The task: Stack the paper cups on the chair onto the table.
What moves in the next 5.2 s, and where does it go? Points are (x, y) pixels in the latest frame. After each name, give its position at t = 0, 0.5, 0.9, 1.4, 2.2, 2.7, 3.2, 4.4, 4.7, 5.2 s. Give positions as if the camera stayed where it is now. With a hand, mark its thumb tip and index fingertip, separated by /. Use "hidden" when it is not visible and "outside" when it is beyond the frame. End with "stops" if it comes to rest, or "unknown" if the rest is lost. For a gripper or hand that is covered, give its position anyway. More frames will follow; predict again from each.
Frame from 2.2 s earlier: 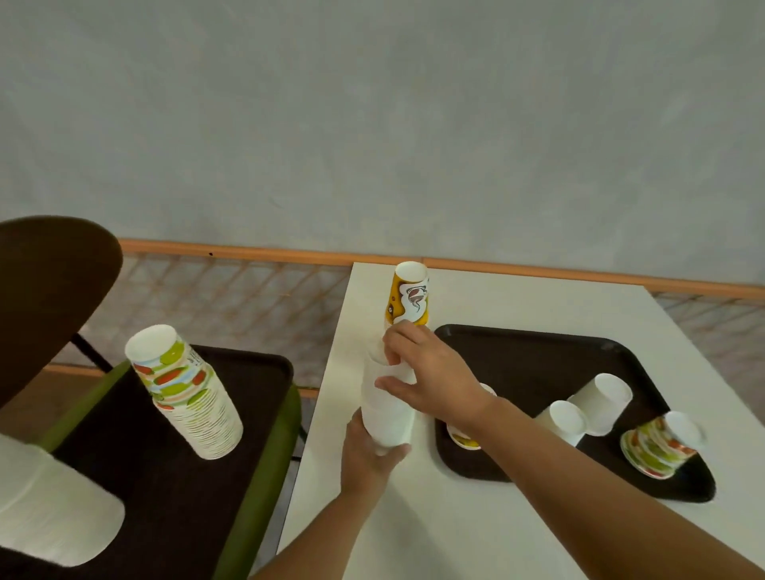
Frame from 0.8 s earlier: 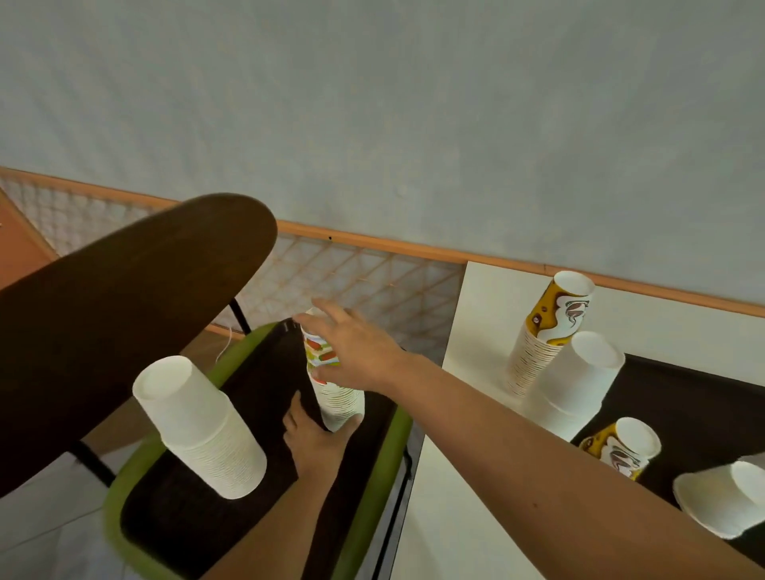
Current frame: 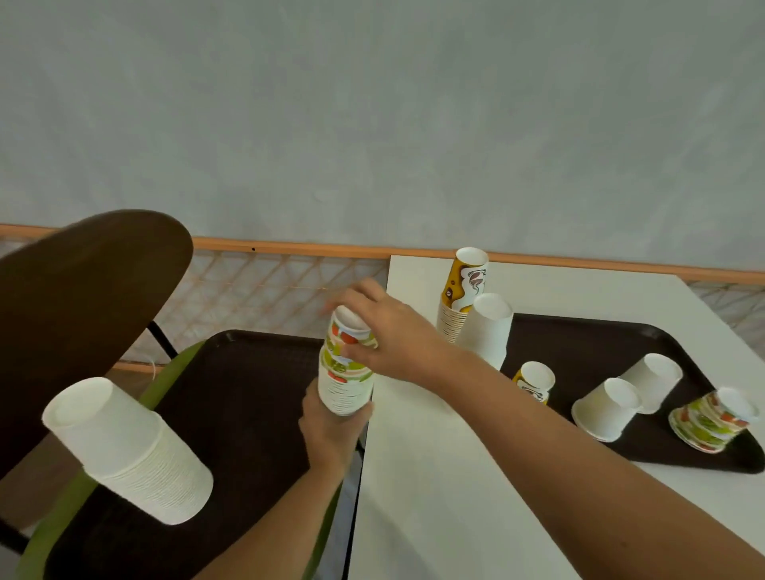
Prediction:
tall stack of fruit-print cups: (347, 365) (512, 429) (539, 438) (538, 439) (538, 439) (538, 439) (538, 439) (538, 439) (538, 439) (547, 445)
stack of wide white paper cups: (129, 452) (129, 452) (129, 452) (129, 452) (143, 445) (164, 430) (315, 395) (438, 391) stops
left hand: (375, 408)/(331, 381) (536, 480)/(488, 438) (557, 493)/(498, 436) (417, 493)/(398, 469) (200, 488)/(112, 493) (220, 476)/(166, 460) (361, 449)/(318, 407) (466, 457)/(410, 415) (455, 505)/(450, 493) (566, 505)/(505, 446)
right hand: (341, 344)/(324, 304) (511, 413)/(491, 357) (547, 431)/(525, 369) (464, 412)/(447, 362) (88, 452)/(62, 367) (110, 426)/(119, 383) (289, 379)/(298, 336) (505, 367)/(493, 309) (531, 410)/(520, 340) (568, 431)/(549, 383)

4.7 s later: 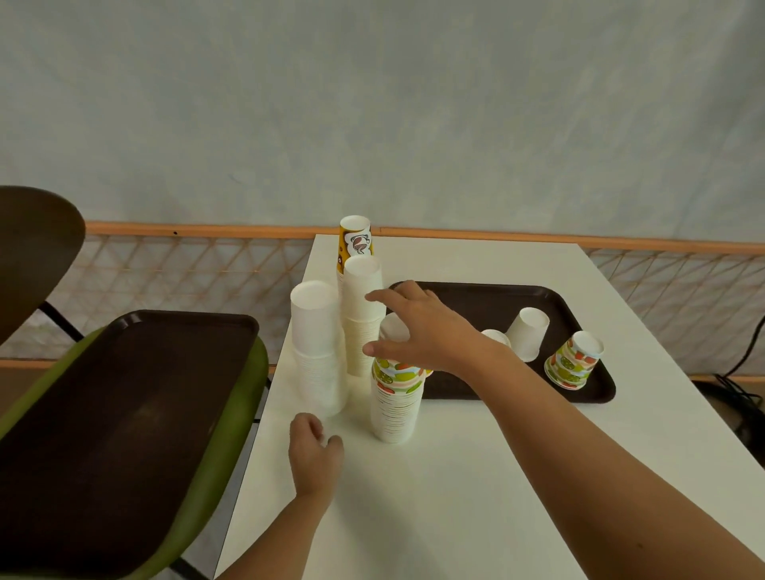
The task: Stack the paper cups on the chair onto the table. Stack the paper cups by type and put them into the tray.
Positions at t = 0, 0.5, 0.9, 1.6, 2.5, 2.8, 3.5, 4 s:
tall stack of fruit-print cups: (397, 385) (404, 384) (426, 383) (551, 381) (524, 369) (521, 358) (537, 344) (556, 342)
small bunch of fruit-print cups: hidden hidden hidden hidden (684, 242) (688, 258) (613, 347) (615, 354)
left hand: (333, 448)/(325, 436) (426, 437)/(388, 395) (437, 437)/(408, 394) (567, 444)/(527, 396) (559, 422)/(512, 381) (557, 411)/(508, 369) (581, 392)/(529, 357) (597, 387)/(543, 354)
right hand: (361, 345)/(363, 288) (397, 362)/(388, 324) (430, 361)/(426, 320) (555, 356)/(565, 320) (629, 253)/(647, 215) (644, 267)/(666, 238) (590, 356)/(598, 323) (632, 264)/(618, 245)

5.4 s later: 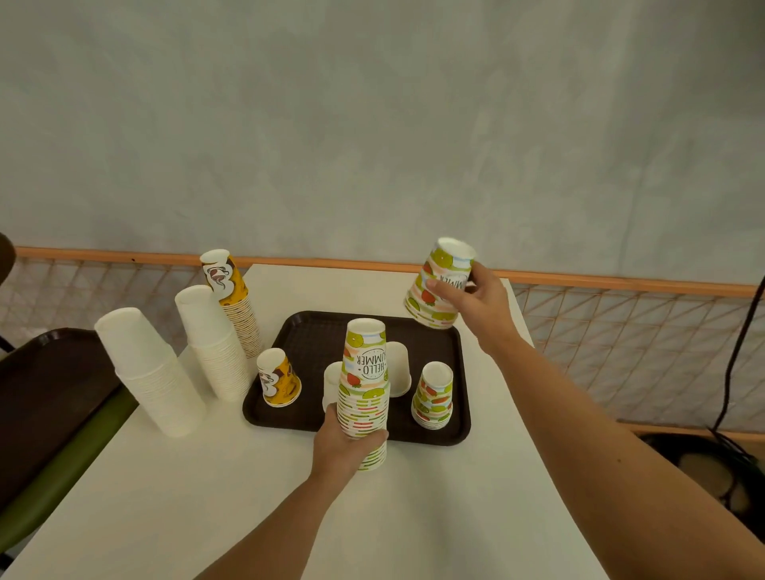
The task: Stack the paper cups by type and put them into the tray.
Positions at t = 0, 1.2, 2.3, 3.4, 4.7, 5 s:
small bunch of fruit-print cups: (440, 283) (433, 394) (433, 394) hidden hidden hidden
small bunch of fruit-print cups: hidden hidden (413, 271) (435, 385) stops
small bunch of fruit-print cups: hidden hidden hidden hidden (444, 280) (448, 325)
left hand: (388, 433)/(353, 400) (396, 420)/(361, 385) (395, 432)/(364, 398) (395, 410)/(364, 378) (397, 424)/(367, 391) (400, 422)/(368, 389)
right hand: (427, 282)/(441, 269) (368, 341)/(379, 317) (405, 263)/(413, 250) (420, 323)/(436, 297) (440, 272)/(448, 260) (439, 319)/(454, 305)

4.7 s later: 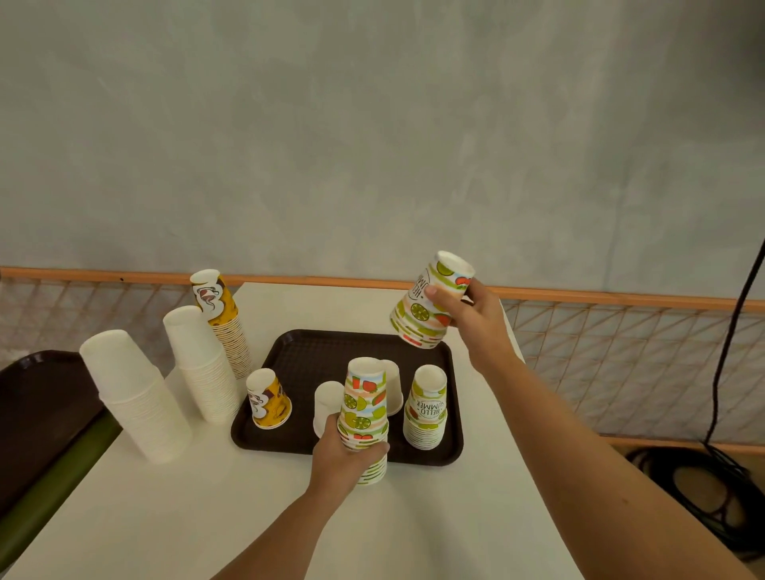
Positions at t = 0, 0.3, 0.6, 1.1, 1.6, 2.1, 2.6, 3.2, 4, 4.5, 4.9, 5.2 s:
tall stack of fruit-print cups: (365, 415) (367, 414) (365, 408) (374, 401) (370, 398) (374, 414) (361, 404) (366, 395) (346, 380) (336, 404) (342, 396) (343, 385)
small bunch of fruit-print cups: (432, 300) (437, 344) (430, 384) (426, 395) (426, 395) (426, 395) (426, 395) hidden hidden hidden hidden hidden
small bunch of fruit-print cups: hidden hidden hidden hidden hidden (381, 347) (440, 317) (428, 388) stops
small bunch of fruit-print cups: hidden hidden hidden hidden hidden hidden hidden hidden hidden (342, 319) (414, 306) (432, 336)
left hand: (388, 445)/(358, 411) (391, 442)/(359, 409) (391, 437)/(358, 404) (399, 429)/(369, 398) (395, 421)/(364, 391) (402, 427)/(371, 395) (386, 423)/(357, 398) (390, 412)/(360, 387) (365, 425)/(336, 369) (349, 450)/(328, 386) (357, 436)/(339, 400) (362, 416)/(343, 389)
right hand: (429, 291)/(436, 279) (429, 338)/(443, 324) (420, 377)/(445, 346) (380, 349)/(400, 308) (352, 378)/(365, 357) (365, 342)/(377, 326) (427, 309)/(441, 297) (418, 339)/(440, 296) (330, 350)/(352, 335) (345, 310)/(373, 298) (414, 301)/(447, 286) (424, 338)/(455, 318)

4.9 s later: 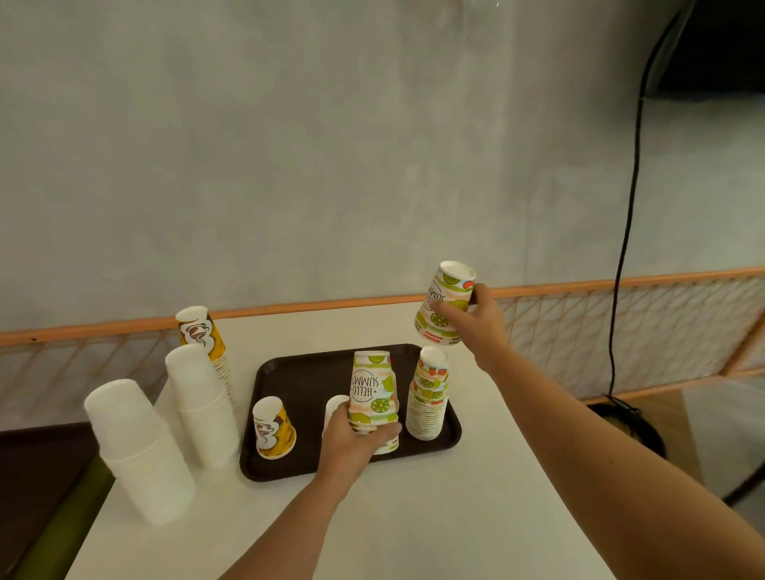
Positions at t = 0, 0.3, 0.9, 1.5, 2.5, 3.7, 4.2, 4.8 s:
tall stack of fruit-print cups: (374, 398) (370, 390) (375, 375) (385, 372) (382, 383) (435, 310) (436, 352) (436, 352)
small bunch of fruit-print cups: (445, 304) (446, 330) (441, 366) (441, 366) (441, 366) hidden hidden hidden
left hand: (401, 427)/(373, 402) (399, 410)/(372, 393) (404, 394)/(377, 378) (416, 398)/(381, 376) (410, 403)/(379, 383) (452, 323)/(438, 301) (418, 332)/(403, 311) (291, 392)/(287, 388)
right hand: (432, 303)/(451, 288) (433, 335)/(451, 315) (414, 323)/(436, 291) (376, 355)/(399, 321) (430, 324)/(447, 290) (439, 317)/(439, 289) (435, 294)/(437, 270) (295, 330)/(291, 311)

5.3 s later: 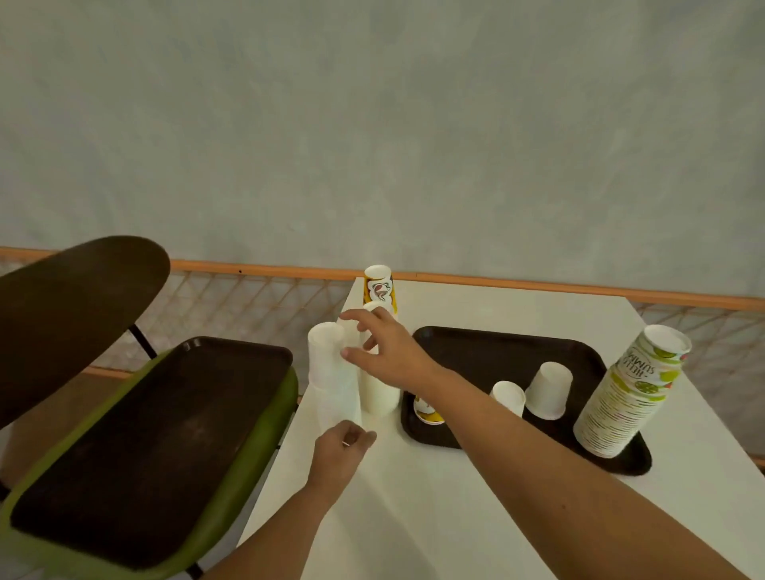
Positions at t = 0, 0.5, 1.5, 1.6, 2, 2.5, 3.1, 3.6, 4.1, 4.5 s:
stack of wide white paper cups: (335, 380) (332, 384) (406, 410) (427, 406) (501, 393) (499, 406) (480, 377) (477, 371) (484, 371) (478, 391)
small bunch of white paper cups: hidden hidden hidden hidden hidden (551, 312) (578, 286) (554, 381) stops
left hand: (374, 433)/(367, 446) (355, 430)/(315, 404) (425, 468)/(393, 429) (446, 469)/(413, 426) (523, 458)/(477, 406) (533, 456)/(480, 405) (507, 433)/(460, 388) (500, 425)/(457, 381) (504, 428)/(465, 384) (501, 431)/(462, 385)
right hand: (341, 346)/(338, 312) (332, 373)/(329, 337) (397, 366)/(420, 342) (419, 358)/(445, 331) (502, 328)/(516, 316) (523, 301)/(534, 282) (559, 274)/(588, 266) (542, 355)/(579, 331) (480, 324)/(490, 313) (491, 297)/(501, 284)

